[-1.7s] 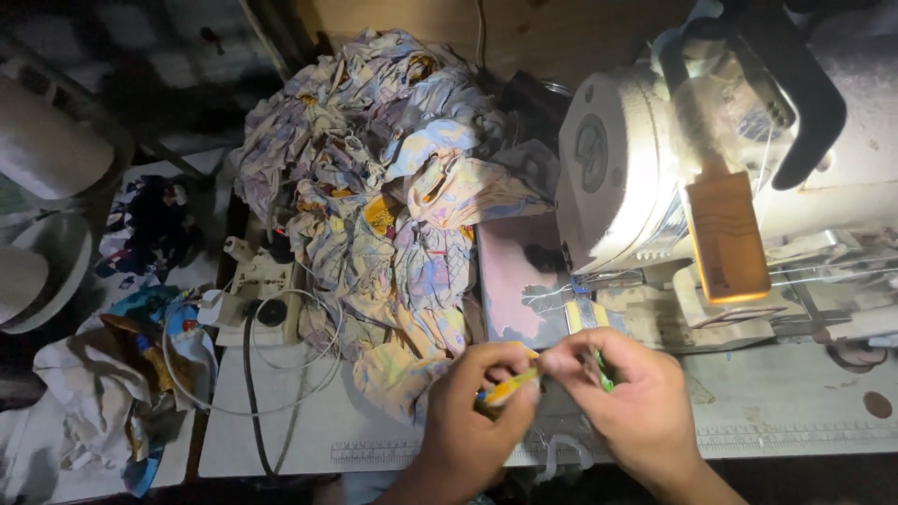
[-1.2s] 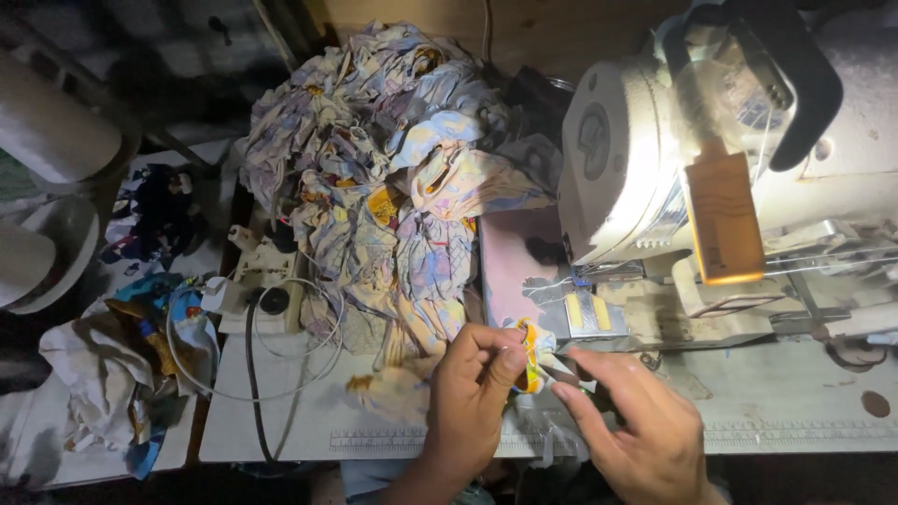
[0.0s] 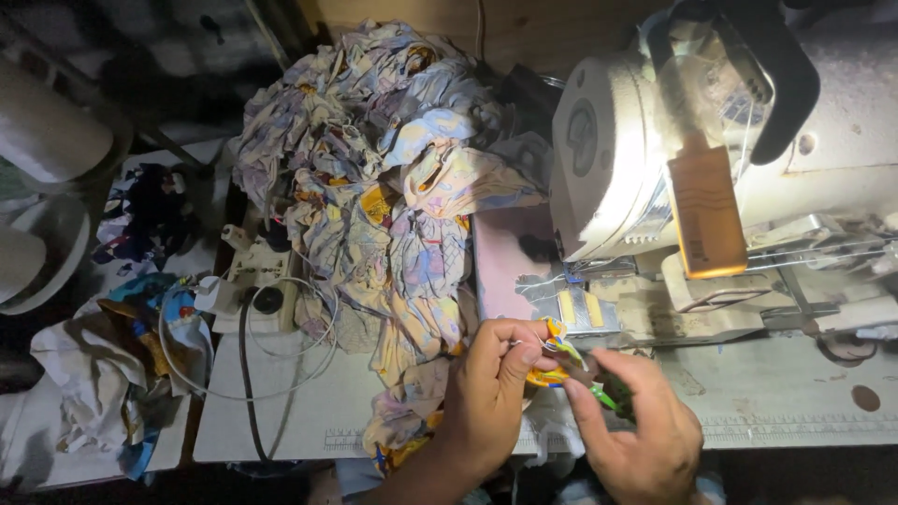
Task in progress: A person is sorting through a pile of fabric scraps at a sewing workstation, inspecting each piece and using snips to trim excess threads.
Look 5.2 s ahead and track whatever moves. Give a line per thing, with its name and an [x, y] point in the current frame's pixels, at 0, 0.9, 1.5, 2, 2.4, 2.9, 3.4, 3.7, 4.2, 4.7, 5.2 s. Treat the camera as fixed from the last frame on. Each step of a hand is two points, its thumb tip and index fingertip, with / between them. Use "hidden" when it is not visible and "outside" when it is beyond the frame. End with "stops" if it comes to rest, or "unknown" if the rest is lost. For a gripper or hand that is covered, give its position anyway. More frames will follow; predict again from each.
green thread snips: [599, 393] [764, 390] [764, 390] [764, 390] [764, 390] [764, 390] [747, 385] [599, 469] [696, 414] [717, 398] [717, 398]
peach patterned garment with orange lining: [418, 410] [439, 413] [427, 463] [438, 441] [460, 383] [442, 360] [434, 362] [436, 357] [436, 363] [446, 381] [438, 376]
left hand: [527, 344]/[535, 345] [424, 374]/[461, 335] [208, 417]/[180, 409] outside [450, 334]/[448, 288] [506, 473]/[500, 481] [528, 490]/[533, 461] [558, 481]/[562, 429] [551, 485]/[566, 448] outside/[567, 489] [420, 373]/[423, 342]
right hand: [575, 384]/[604, 353] [651, 419]/[672, 391] [567, 450]/[552, 414] [558, 457]/[532, 438] [541, 438]/[527, 425] [590, 443]/[579, 420] [764, 396]/[743, 377] [596, 480]/[598, 450] [658, 419]/[658, 397] [607, 501]/[585, 463] [569, 498]/[552, 495]

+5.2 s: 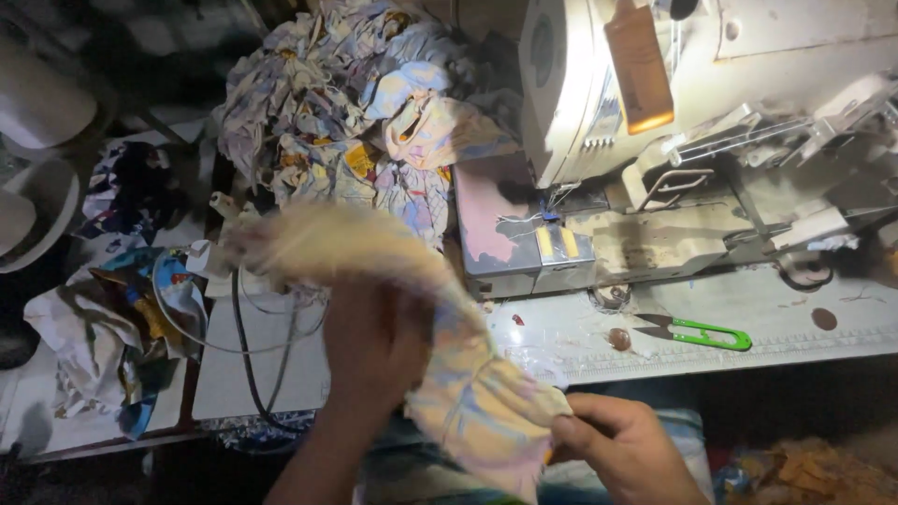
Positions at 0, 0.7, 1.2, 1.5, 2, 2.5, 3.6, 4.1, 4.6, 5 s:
peach patterned garment with orange lining: [428, 316] [442, 301] [441, 308] [438, 301] [435, 304] [429, 296] [488, 261] [486, 266] [478, 255] [462, 249]
left hand: [410, 305]/[412, 281] [478, 387]/[480, 406] [492, 423]/[495, 387] [481, 410]/[479, 376] [487, 421]/[489, 391] [465, 378]/[478, 371] [527, 181]/[530, 165] [533, 191]/[518, 157] [510, 181]/[506, 162] [519, 198]/[524, 192]
right hand: [557, 423]/[541, 426] [556, 400]/[546, 425] [552, 422]/[540, 405] [531, 429]/[524, 395] [548, 412]/[533, 383] [549, 394]/[538, 376] [559, 283]/[548, 294] [557, 289]/[546, 301] [559, 255]/[535, 299] [601, 232]/[562, 219]

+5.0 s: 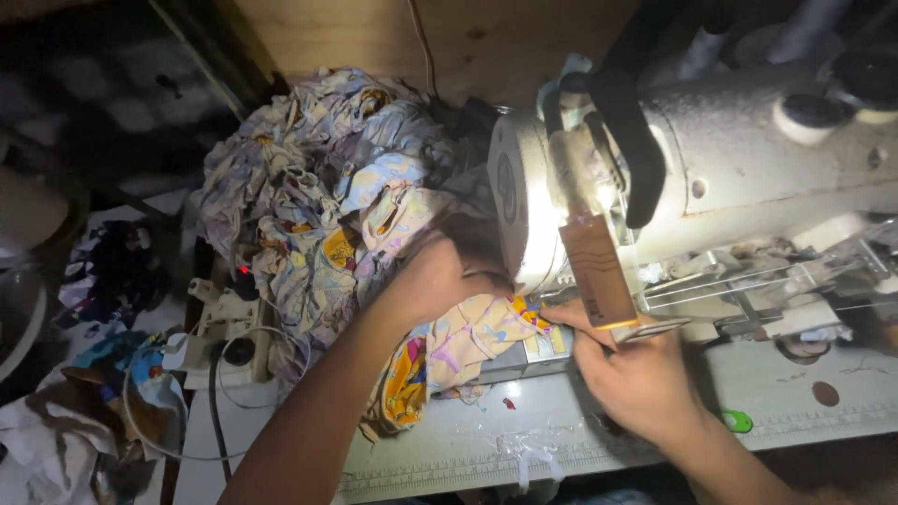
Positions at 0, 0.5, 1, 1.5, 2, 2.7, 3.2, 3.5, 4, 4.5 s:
peach patterned garment with orange lining: [449, 348] [438, 350] [438, 362] [453, 374] [467, 381] [443, 349] [414, 326] [404, 324] [408, 327] [450, 342]
left hand: [505, 291]/[511, 282] [480, 270]/[481, 271] [493, 299]/[496, 289] [499, 308]/[507, 305] [501, 310]/[508, 310] [351, 382]/[355, 358] [530, 365]/[520, 361] [520, 367]/[502, 355] [520, 350]/[497, 343] [487, 294]/[462, 297]
right hand: [590, 333]/[550, 318] [558, 341]/[535, 322] [546, 332]/[543, 343] [536, 344]/[536, 352] [522, 350]/[519, 347] [533, 419]/[520, 399] [527, 412]/[524, 399] [530, 414]/[532, 400] [535, 423]/[532, 419] [531, 379]/[522, 366]

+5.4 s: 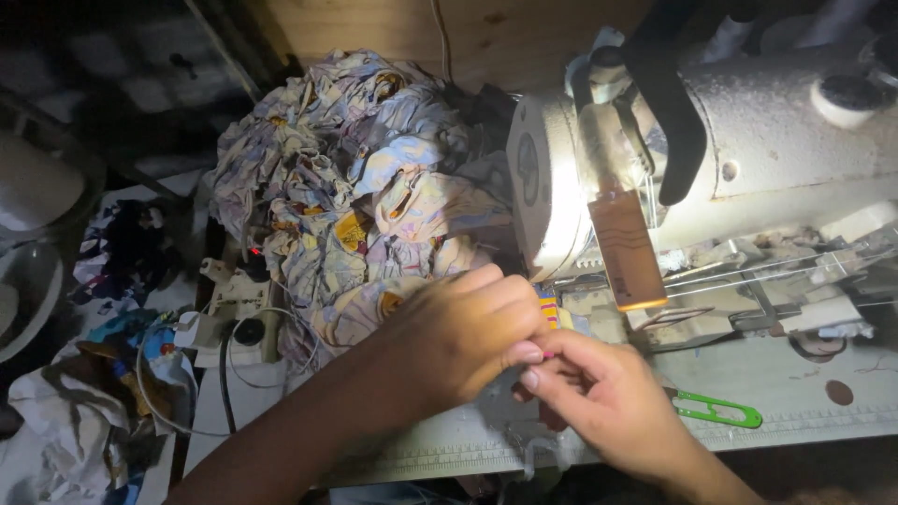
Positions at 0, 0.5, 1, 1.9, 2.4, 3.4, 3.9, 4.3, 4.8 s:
peach patterned garment with orange lining: [400, 311] [473, 369] [469, 366] [445, 306] [447, 301] [470, 347] [426, 321] [446, 346] [385, 358]
left hand: [541, 350]/[513, 348] [524, 354]/[511, 336] [512, 323]/[505, 309] [542, 362]/[524, 365] [553, 347]/[530, 362] [487, 273]/[483, 265] [540, 278]/[509, 288] [475, 242]/[466, 219] [481, 350]/[456, 327]
right hand: [527, 378]/[520, 369] [546, 401]/[531, 404] [535, 395]/[525, 379] [544, 395]/[536, 374] [551, 378]/[545, 357] [672, 398]/[671, 359] unknown

